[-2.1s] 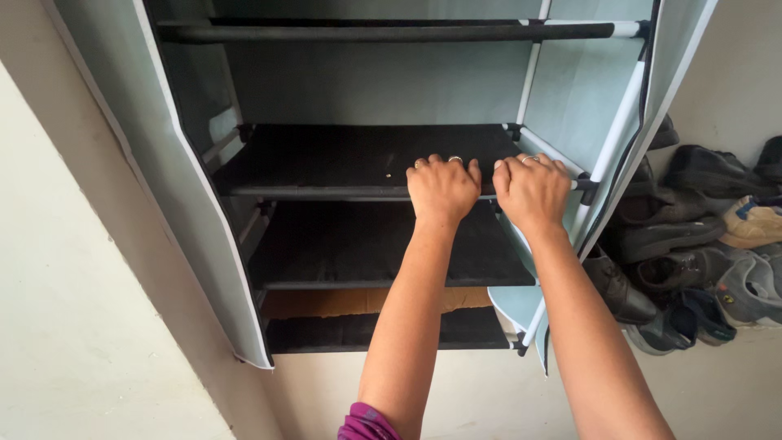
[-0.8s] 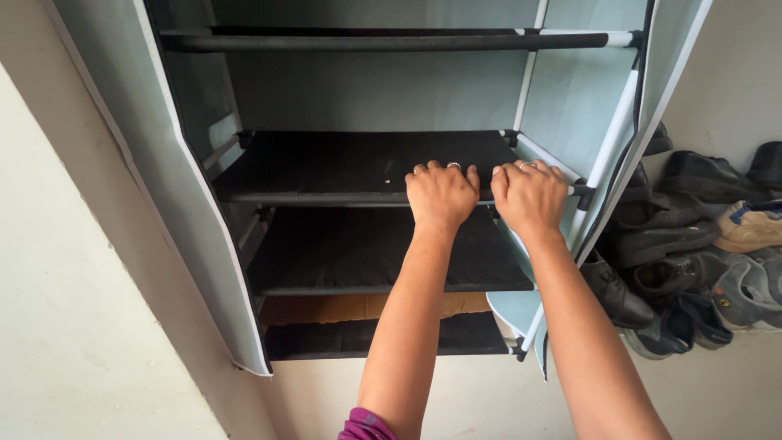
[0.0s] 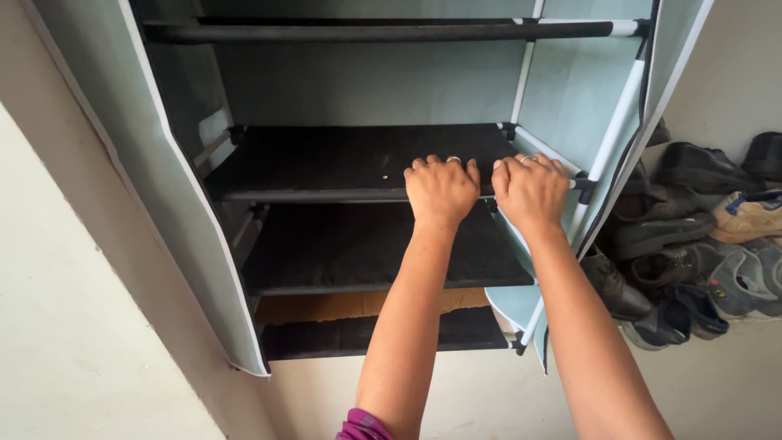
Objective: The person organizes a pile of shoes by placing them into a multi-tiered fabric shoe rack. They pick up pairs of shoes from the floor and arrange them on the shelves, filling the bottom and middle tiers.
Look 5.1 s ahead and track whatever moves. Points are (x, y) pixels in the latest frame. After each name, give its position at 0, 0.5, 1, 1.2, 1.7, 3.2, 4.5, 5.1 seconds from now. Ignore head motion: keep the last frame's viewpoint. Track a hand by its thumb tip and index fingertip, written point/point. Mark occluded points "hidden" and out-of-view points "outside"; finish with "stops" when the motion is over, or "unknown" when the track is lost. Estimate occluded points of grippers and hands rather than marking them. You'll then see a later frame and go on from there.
left hand: (471, 161)/(450, 175) (470, 162)/(452, 174) (470, 162)/(450, 175) (470, 162)/(449, 175) (464, 157)/(448, 163) (688, 153)/(695, 146) (607, 167)/(594, 144) (630, 159)/(589, 128)
right hand: (500, 162)/(507, 171) (502, 163)/(509, 173) (503, 162)/(508, 172) (503, 162)/(509, 172) (521, 169)/(521, 156) (677, 150)/(690, 138) (641, 143)/(663, 124) (652, 156)/(661, 129)

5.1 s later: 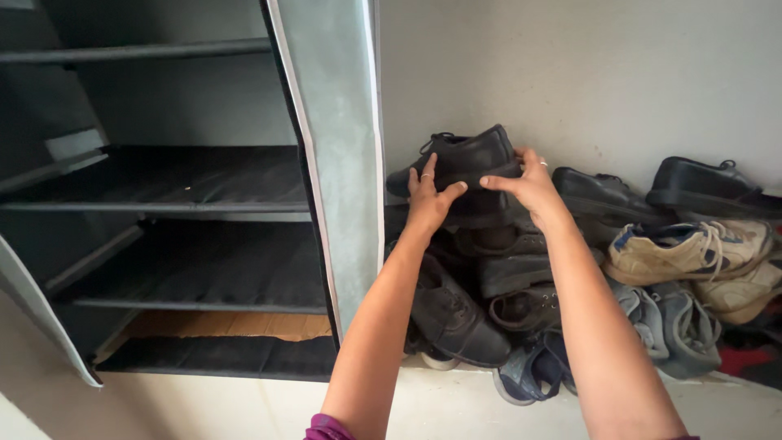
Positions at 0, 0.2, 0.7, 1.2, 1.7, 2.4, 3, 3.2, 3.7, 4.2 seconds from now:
black leather lace-up shoe: (459, 161) (460, 165) (442, 178) (424, 206) (410, 242) (196, 277) (60, 336) (31, 378) (109, 394) (177, 399)
left hand: (465, 185)/(431, 152) (461, 183)/(424, 149) (447, 174)/(440, 175) (432, 201)/(420, 195) (395, 210)/(401, 203) (178, 213)/(211, 235) (54, 274)/(85, 292) (39, 308)/(69, 322) (118, 332)/(122, 354) (180, 345)/(181, 364)
right hand: (483, 182)/(511, 152) (479, 190)/(507, 150) (464, 217)/(484, 167) (508, 177)/(474, 166) (530, 161)/(499, 172) (353, 207)/(357, 166) (213, 294)/(221, 253) (193, 323)/(195, 287) (215, 365)/(220, 323) (243, 397)/(248, 345)

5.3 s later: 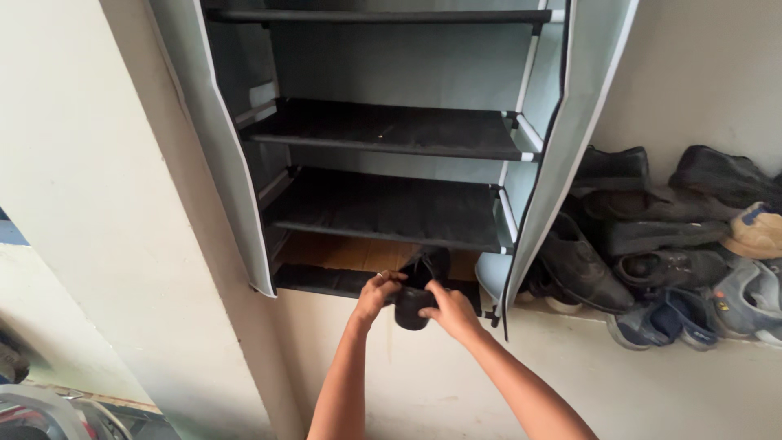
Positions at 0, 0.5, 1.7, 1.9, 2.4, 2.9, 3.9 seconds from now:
black leather lace-up shoe: (419, 286) (419, 281) (416, 276) (416, 275) (419, 274) (435, 276) (435, 276)
left hand: (396, 284)/(404, 277) (419, 311)/(411, 275) (417, 299)/(404, 270) (414, 298)/(398, 263) (418, 294)/(404, 263) (431, 247)/(425, 241) (634, 217)/(625, 199)
right hand: (420, 314)/(428, 293) (425, 303)/(430, 283) (422, 307)/(434, 264) (421, 306)/(435, 264) (425, 307)/(439, 268) (448, 291)/(452, 281) (657, 225)/(663, 208)

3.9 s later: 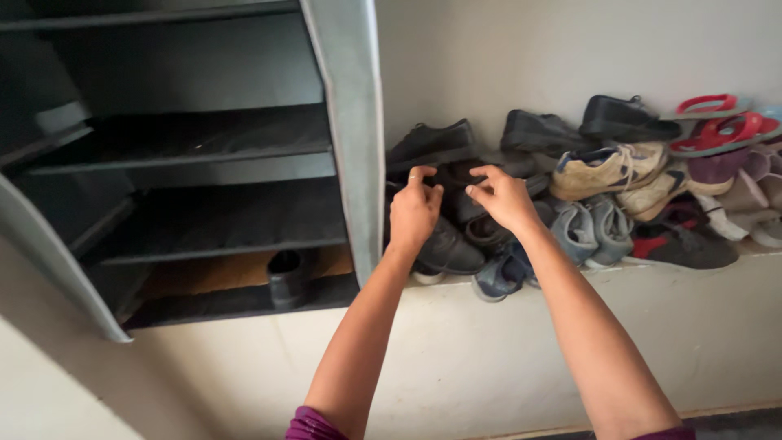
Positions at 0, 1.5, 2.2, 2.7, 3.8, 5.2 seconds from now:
black leather lace-up shoe: (431, 145) (431, 145) (430, 144) (433, 143) (435, 159) (97, 223)
left hand: (440, 187)/(430, 172) (440, 176)/(403, 152) (441, 176)/(405, 154) (442, 169)/(403, 151) (427, 152)/(400, 158) (238, 159)/(264, 151)
right hand: (469, 189)/(475, 173) (463, 157)/(477, 137) (463, 158)/(473, 135) (462, 155)/(473, 132) (441, 194)/(441, 151) (264, 275)/(280, 217)

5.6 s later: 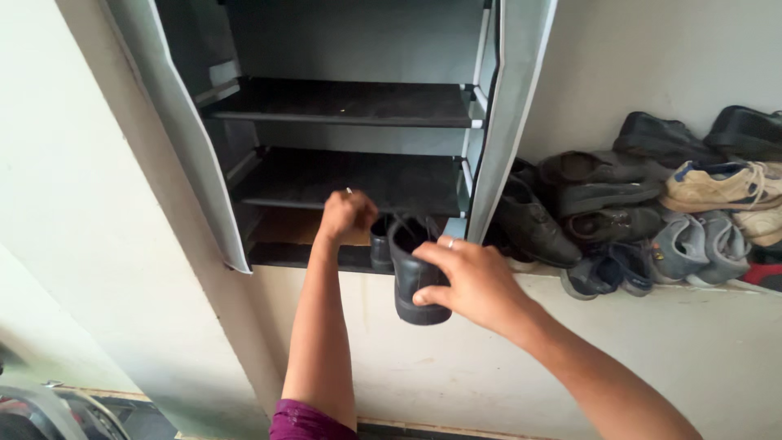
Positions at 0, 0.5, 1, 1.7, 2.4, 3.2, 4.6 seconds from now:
black leather lace-up shoe: (382, 243) (382, 242) (383, 244) (400, 246) (397, 243) (407, 240) (407, 240)
black leather lace-up shoe: (419, 266) (427, 258) (432, 247) (433, 249) (429, 244) hidden (437, 242)
left hand: (362, 199)/(374, 209) (386, 252)/(378, 233) (392, 258)/(380, 237) (407, 261)/(401, 244) (397, 257)/(390, 228) (465, 201)/(469, 192) (657, 164)/(665, 160)
right hand: (415, 301)/(416, 255) (418, 286)/(422, 260) (429, 264)/(431, 246) (429, 265)/(433, 245) (422, 267)/(427, 225) (484, 222)/(474, 215) (729, 179)/(745, 156)

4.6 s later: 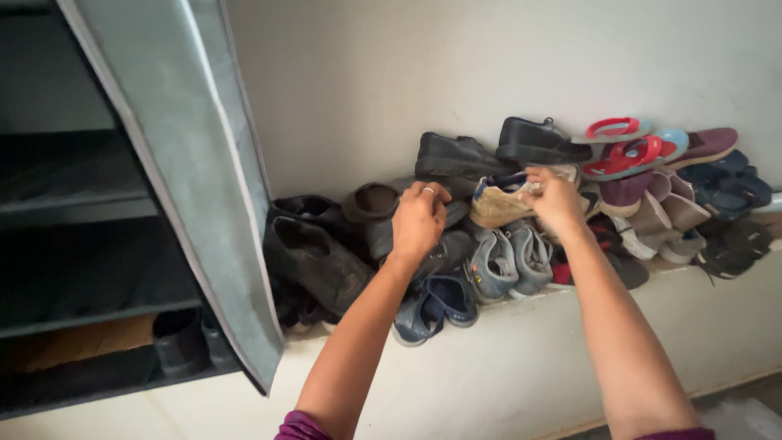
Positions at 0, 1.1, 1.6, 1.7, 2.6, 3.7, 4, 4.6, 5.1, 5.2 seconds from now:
black lace-up shoe with thick sole: (540, 142) (540, 142) (529, 148) (527, 143) (490, 153) (391, 225) (353, 257) (227, 257) (17, 358) outside
left hand: (437, 204)/(444, 199) (471, 209)/(481, 182) (466, 201)/(482, 182) (464, 202)/(480, 183) (443, 176)/(444, 168) (344, 240)/(355, 219) (297, 268)/(314, 243) (91, 330)/(144, 272) outside outside
right hand: (522, 197)/(531, 172) (509, 173)/(497, 131) (511, 166)/(498, 130) (508, 162)/(498, 124) (484, 188)/(469, 147) (406, 246)/(416, 205) (364, 255)/(387, 223) (183, 280)/(204, 253) outside outside

